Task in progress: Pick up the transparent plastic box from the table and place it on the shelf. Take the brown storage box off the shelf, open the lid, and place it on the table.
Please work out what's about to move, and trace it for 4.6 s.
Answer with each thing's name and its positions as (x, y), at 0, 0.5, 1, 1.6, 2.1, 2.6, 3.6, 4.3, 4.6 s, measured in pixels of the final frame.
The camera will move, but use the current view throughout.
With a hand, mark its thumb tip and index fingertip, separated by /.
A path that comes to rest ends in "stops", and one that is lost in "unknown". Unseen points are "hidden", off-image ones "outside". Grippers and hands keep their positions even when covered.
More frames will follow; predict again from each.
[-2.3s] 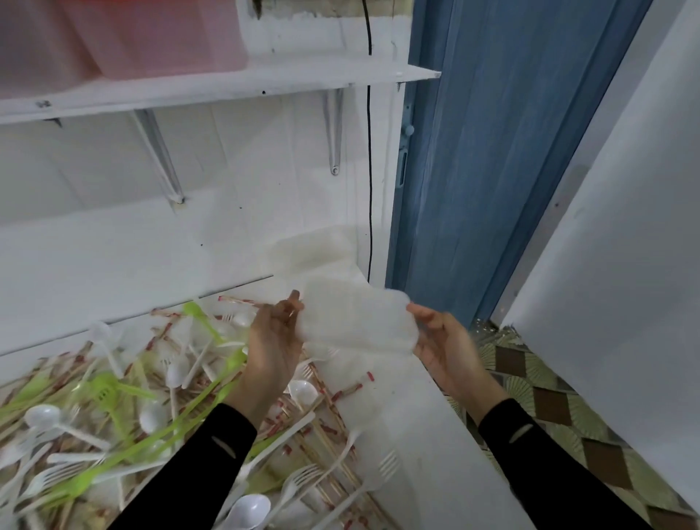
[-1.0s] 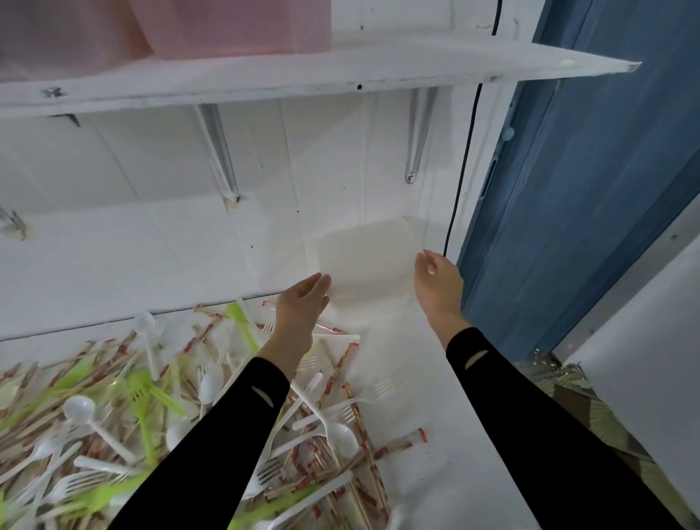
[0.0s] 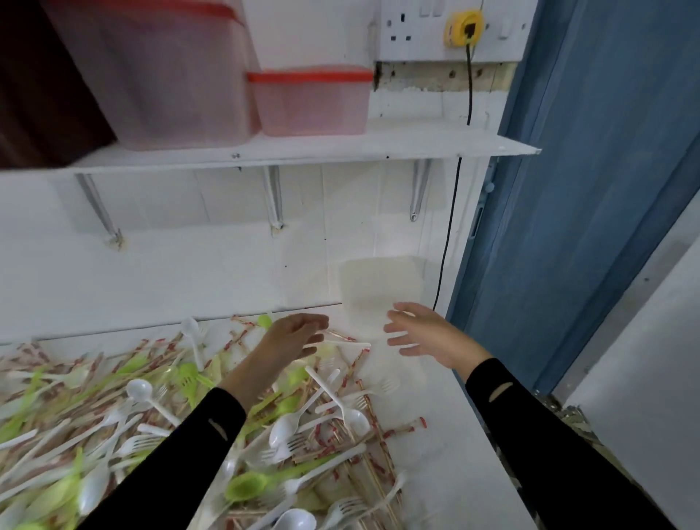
brown storage box: (44, 93) (44, 93) (100, 108) (118, 296) (163, 379) (200, 394) (299, 320) (342, 369) (480, 480)
gray storage box lid: hidden outside outside outside outside (117, 429) outside (480, 519) outside
left hand: (315, 322)/(327, 319) (11, 169)/(47, 164) outside outside outside outside (118, 354)/(131, 364) (231, 423)/(237, 451) outside/(429, 516)
right hand: (386, 311)/(391, 305) (163, 217)/(133, 216) outside outside (135, 473)/(144, 451) outside outside outside/(566, 525) outside/(571, 505)

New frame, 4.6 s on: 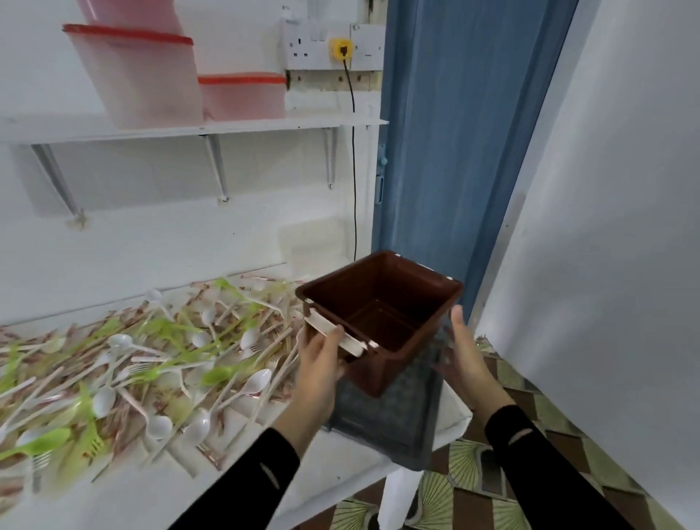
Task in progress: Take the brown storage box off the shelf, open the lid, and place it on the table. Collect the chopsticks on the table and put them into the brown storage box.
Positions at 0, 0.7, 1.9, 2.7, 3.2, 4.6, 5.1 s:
brown storage box: (380, 317) (389, 361) (382, 358) stops
bundle of wrapped chopsticks: hidden hidden (195, 436) (227, 407) (212, 359) (158, 397) (187, 337)
bundle of wrapped chopsticks: hidden hidden hidden hidden hidden (218, 348) (215, 365)
left hand: (342, 327)/(346, 319) (318, 345)/(339, 349) (173, 414)/(186, 402) (211, 405)/(217, 405) (206, 352)/(209, 351) (143, 387)/(162, 392) (181, 343)/(184, 333)
right hand: (445, 310)/(428, 316) (443, 357)/(442, 335) (240, 460)/(242, 461) (231, 434)/(228, 432) (206, 398)/(193, 390) (214, 352)/(222, 361) (200, 334)/(192, 345)

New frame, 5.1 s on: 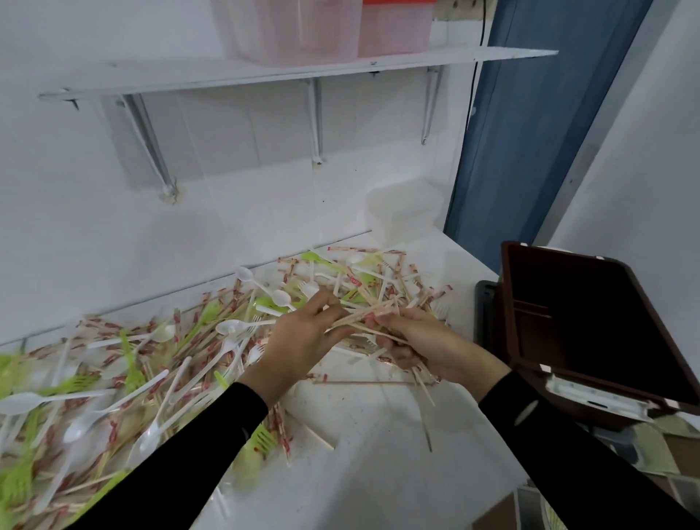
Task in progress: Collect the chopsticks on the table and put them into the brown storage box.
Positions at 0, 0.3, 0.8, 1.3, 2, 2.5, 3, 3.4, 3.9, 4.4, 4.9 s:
bundle of wrapped chopsticks: (350, 319) (311, 349) (311, 412) (321, 398) (313, 337) (307, 297) (336, 341) (390, 271) (557, 289) (527, 337) (527, 328)
bundle of wrapped chopsticks: (402, 350) (413, 353) (389, 355) (398, 356) (418, 291) (405, 327) (409, 335) (454, 291) (595, 312) (546, 346) (555, 341)
left hand: (355, 327)/(345, 315) (310, 346)/(319, 351) (304, 419)/(308, 413) (315, 396)/(325, 388) (319, 332)/(324, 327) (320, 286)/(337, 283) (350, 326)/(354, 327) (413, 254)/(420, 256) (576, 291)/(584, 278) (553, 310)/(514, 307) (531, 276)/(564, 271)
right hand: (374, 316)/(369, 328) (386, 324)/(387, 333) (363, 355)/(366, 348) (379, 371)/(387, 367) (406, 281)/(395, 280) (393, 328)/(384, 330) (399, 329)/(388, 325) (449, 275)/(431, 271) (609, 293)/(591, 295) (563, 356)/(564, 348) (549, 307)/(543, 311)

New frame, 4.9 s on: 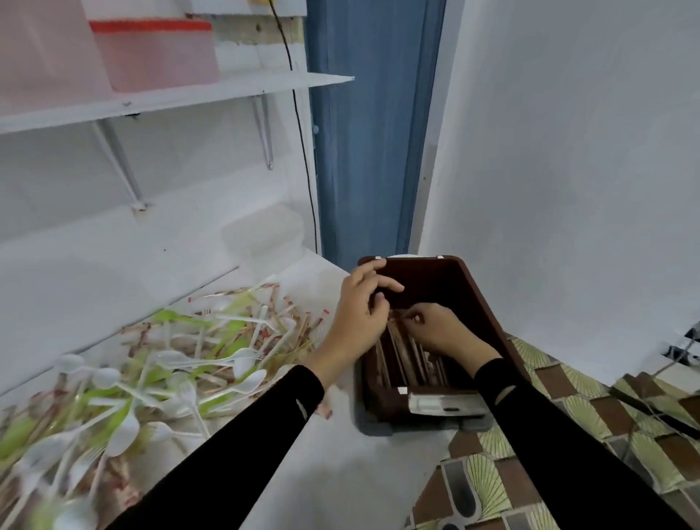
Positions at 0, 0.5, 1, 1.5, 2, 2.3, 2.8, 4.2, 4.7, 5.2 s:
bundle of wrapped chopsticks: hidden hidden (236, 302) (232, 310) (244, 331) (226, 345) (226, 342) (185, 363) (216, 327) (191, 323)
bundle of wrapped chopsticks: hidden hidden (278, 314) (265, 283) (271, 336) (263, 305) (287, 303) (293, 340) (303, 302) (264, 330)
left hand: (378, 297)/(401, 289) (216, 297)/(228, 279) (225, 311)/(228, 305) (227, 317)/(223, 323) (256, 335)/(248, 341) (235, 366)/(224, 358) (222, 346)/(216, 359) (199, 373)/(195, 354) (218, 342)/(225, 338) (207, 327)/(209, 339)
right hand: (405, 319)/(402, 322) (284, 302)/(289, 313) (293, 321)/(295, 321) (273, 291)/(268, 294) (272, 350)/(286, 349) (276, 331)/(283, 338) (290, 283)/(290, 291) (279, 352)/(292, 359) (309, 320)/(313, 314) (261, 341)/(270, 344)

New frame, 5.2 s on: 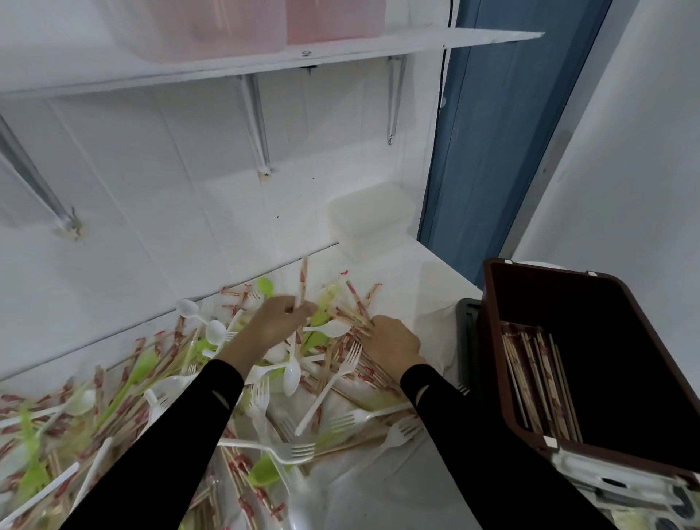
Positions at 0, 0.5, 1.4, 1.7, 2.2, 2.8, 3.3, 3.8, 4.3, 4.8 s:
bundle of wrapped chopsticks: (302, 297) (259, 259) (308, 333) (282, 323) (338, 358) (549, 336) (530, 381) stops
bundle of wrapped chopsticks: (366, 317) (394, 316) (356, 313) (369, 309) (462, 342) (600, 346) (555, 383) stops
left hand: (315, 304)/(313, 316) (266, 248)/(279, 248) (317, 351)/(304, 356) (286, 324)/(291, 326) (353, 335)/(362, 349) (560, 325)/(561, 317) (506, 307)/(522, 297) (329, 357)/(339, 343) (297, 366)/(315, 344) (310, 378)/(316, 349)
right hand: (362, 328)/(369, 332) (404, 324)/(404, 316) (348, 321)/(365, 330) (363, 314)/(368, 325) (419, 307)/(417, 323) (584, 325)/(580, 325) (537, 314)/(524, 297) (365, 348)/(363, 334) (359, 340)/(355, 320) (366, 338)/(377, 330)

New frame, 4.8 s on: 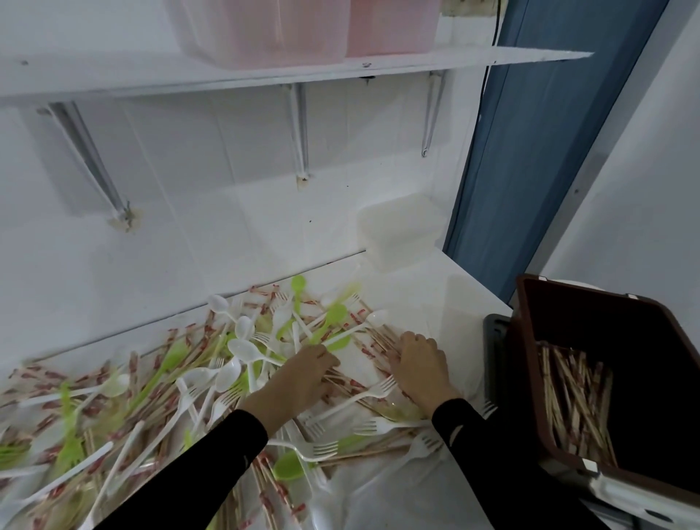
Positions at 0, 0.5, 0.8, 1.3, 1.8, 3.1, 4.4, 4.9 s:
bundle of wrapped chopsticks: (337, 379) (349, 375) (344, 369) (319, 316) (353, 277) (315, 331) (321, 308) (326, 300)
bundle of wrapped chopsticks: (385, 344) (380, 347) (389, 315) (432, 296) (428, 319) (375, 311) (367, 342) (362, 354)
left hand: (333, 381)/(341, 353) (316, 392)/(339, 378) (309, 397)/(332, 365) (328, 344)/(329, 343) (338, 294)/(342, 287) (336, 333)/(348, 343) (302, 312)/(308, 309) (324, 312)/(319, 311)
right hand: (392, 345)/(403, 338) (387, 356)/(390, 343) (383, 332)/(389, 322) (431, 261)/(419, 268) (414, 301)/(411, 292) (365, 317)/(369, 312) (359, 339)/(361, 337) (363, 352)/(366, 341)

